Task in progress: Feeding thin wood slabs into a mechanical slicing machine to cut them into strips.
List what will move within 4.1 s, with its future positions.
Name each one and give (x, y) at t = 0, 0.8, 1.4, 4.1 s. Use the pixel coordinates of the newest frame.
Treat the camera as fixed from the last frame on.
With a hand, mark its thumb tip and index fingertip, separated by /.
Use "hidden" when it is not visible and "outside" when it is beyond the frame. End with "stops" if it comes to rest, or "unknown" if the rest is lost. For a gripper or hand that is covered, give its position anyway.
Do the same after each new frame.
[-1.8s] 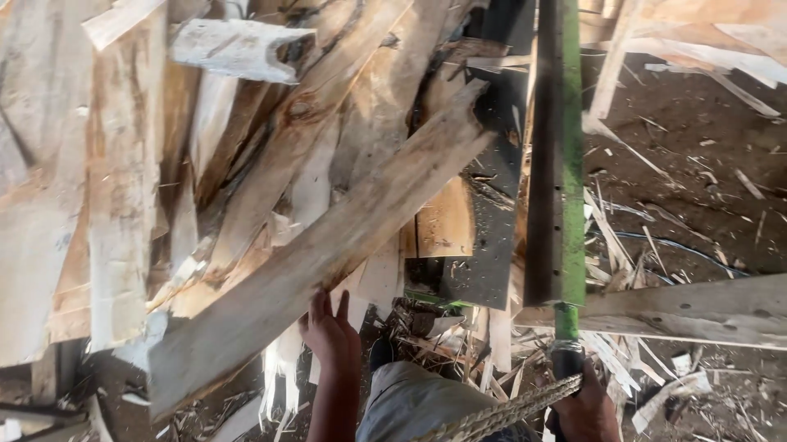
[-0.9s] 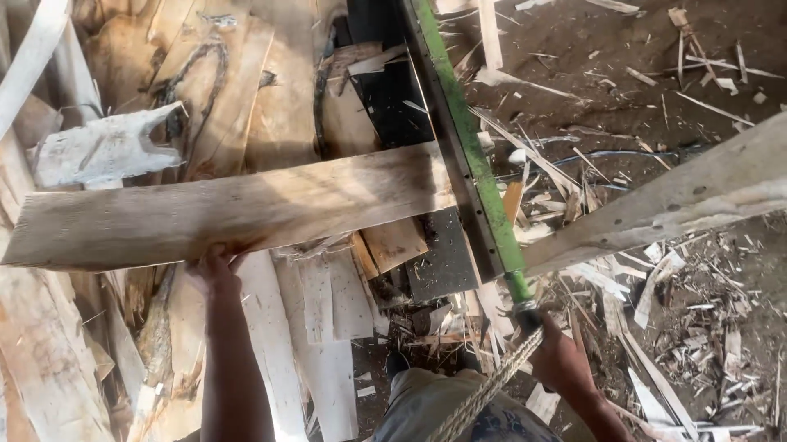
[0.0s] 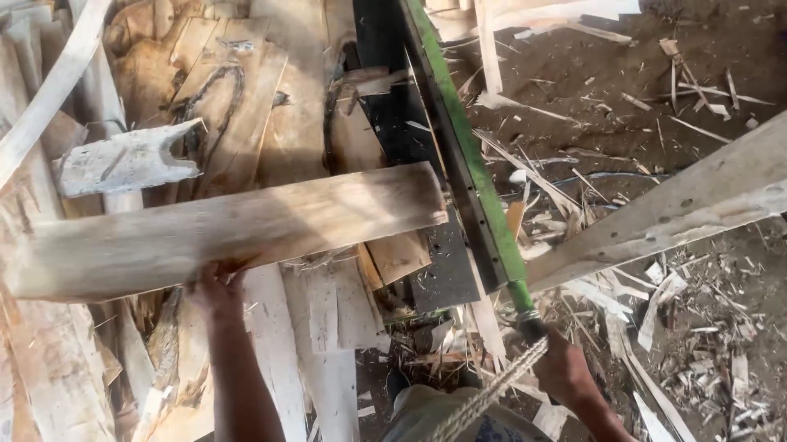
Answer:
tan wood slab with brown stain: (234, 231) (348, 186) (399, 214) outside
green cutter blade lever: (467, 153) (469, 152) (462, 152) (441, 137)
left hand: (217, 266)/(202, 262) outside (427, 296)/(399, 277) outside
right hand: (525, 348)/(527, 329) (560, 355)/(540, 331) (539, 348)/(541, 325) (508, 239)/(506, 230)

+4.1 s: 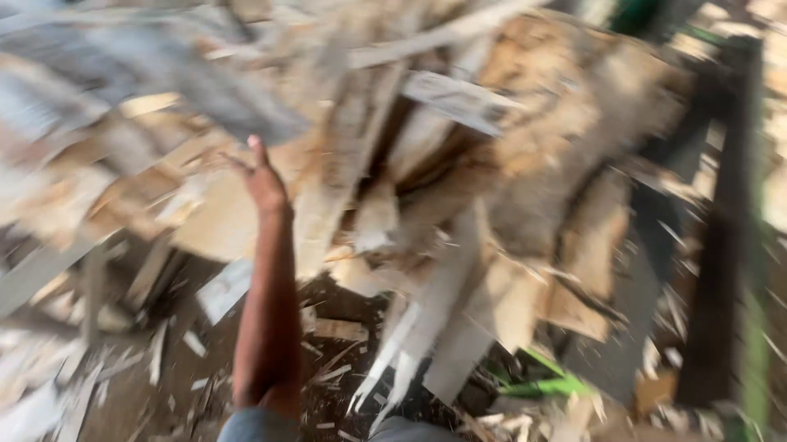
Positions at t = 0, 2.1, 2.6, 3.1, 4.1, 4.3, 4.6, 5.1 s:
long wood slab with split end: (559, 166) (559, 166) (559, 166) (559, 166) (591, 205) (587, 205) (575, 203) (568, 218)
orange wood slab with bark edge: (593, 239) (593, 239) (593, 239) (593, 239) (624, 268) (627, 266) (629, 265) (664, 263)
left hand: (262, 142)/(234, 149) (506, 277)/(506, 254) (454, 248)/(444, 224) (522, 346)/(535, 307) (521, 309)/(539, 292) (516, 308)/(533, 293) (512, 323)/(526, 304) (491, 361)/(490, 320)

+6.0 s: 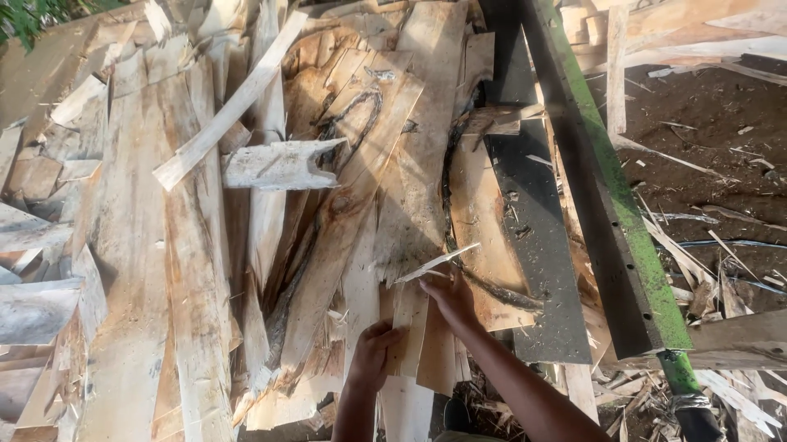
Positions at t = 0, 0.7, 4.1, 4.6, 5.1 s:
long wood slab with split end: (416, 190) (446, 206) (525, 200) (519, 191) (508, 181)
left hand: (400, 329)/(406, 321) (419, 318)/(419, 316) (480, 271)/(479, 269) (478, 259)/(467, 242) (469, 253)/(458, 236)
right hand: (421, 283)/(444, 266) (487, 301)/(483, 281) unknown

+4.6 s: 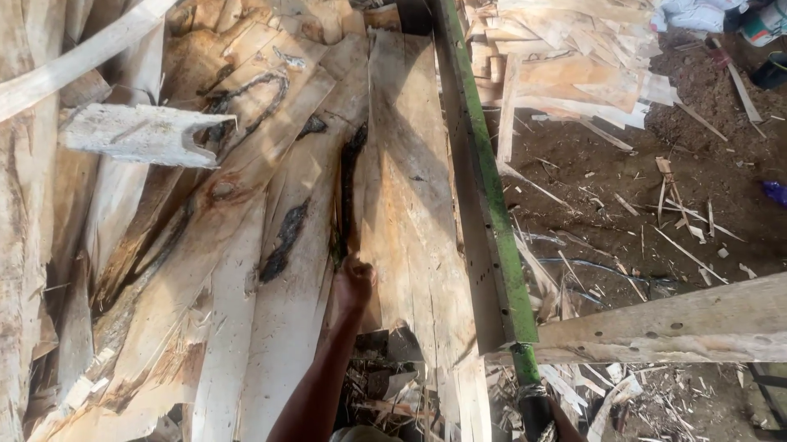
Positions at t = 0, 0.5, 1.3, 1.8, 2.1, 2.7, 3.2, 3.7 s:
long wood slab with split end: (412, 203) (401, 191) (395, 201) (394, 225) (397, 206) (380, 196) (371, 207) (398, 219)
green cutter blade lever: hidden hidden (462, 200) (493, 209) stops
left hand: (368, 269)/(357, 251) (358, 262)/(349, 244) (358, 267)/(352, 265) (349, 316)/(345, 310) (373, 314)/(351, 288) (440, 358)/(403, 311) (415, 361)/(400, 322) (391, 337)/(389, 318)

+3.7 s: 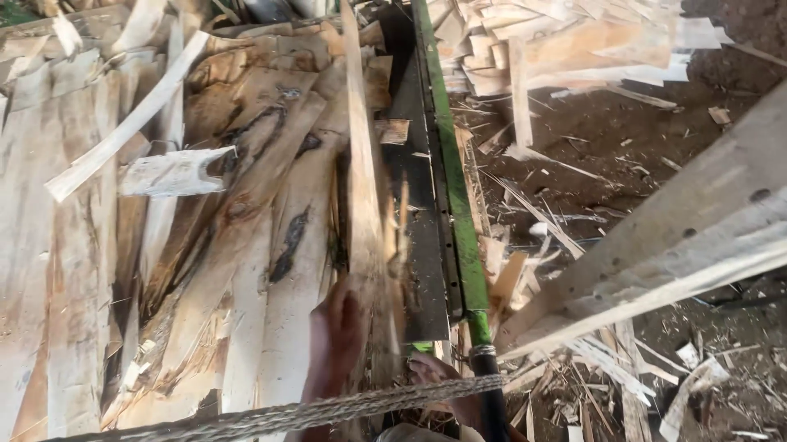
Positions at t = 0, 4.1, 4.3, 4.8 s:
long wood slab with split end: (365, 203) (390, 209) stops
green cutter blade lever: (453, 178) (424, 176) (406, 169) (409, 169)
left hand: (351, 295)/(354, 282) (379, 289)/(383, 288) (379, 285)/(382, 285) (385, 291)/(387, 289)
right hand: (428, 378)/(416, 362) (480, 381)/(492, 351) (455, 374)/(476, 337) (460, 374)/(483, 336)

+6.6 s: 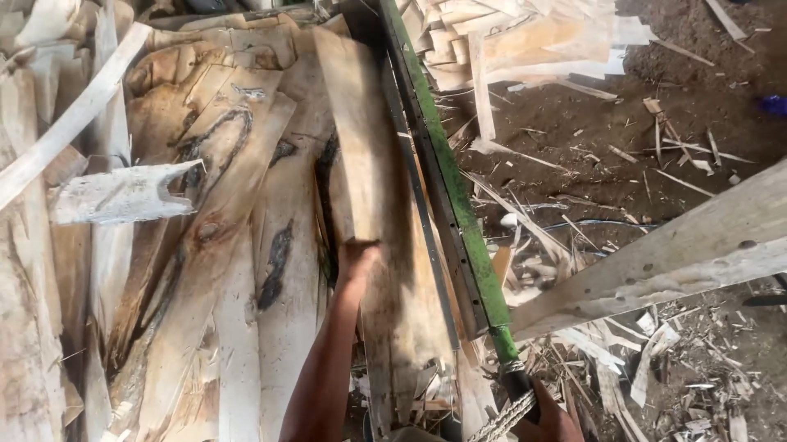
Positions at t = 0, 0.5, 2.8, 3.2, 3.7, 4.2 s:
long wood slab with split end: (375, 203) (225, 221) outside outside hidden hidden
green cutter blade lever: (453, 190) (451, 187) hidden hidden (465, 214) (465, 214)
left hand: (374, 245)/(375, 241) (330, 244)/(328, 239) outside/(194, 433) outside outside/(264, 427) (315, 428)/(289, 398)

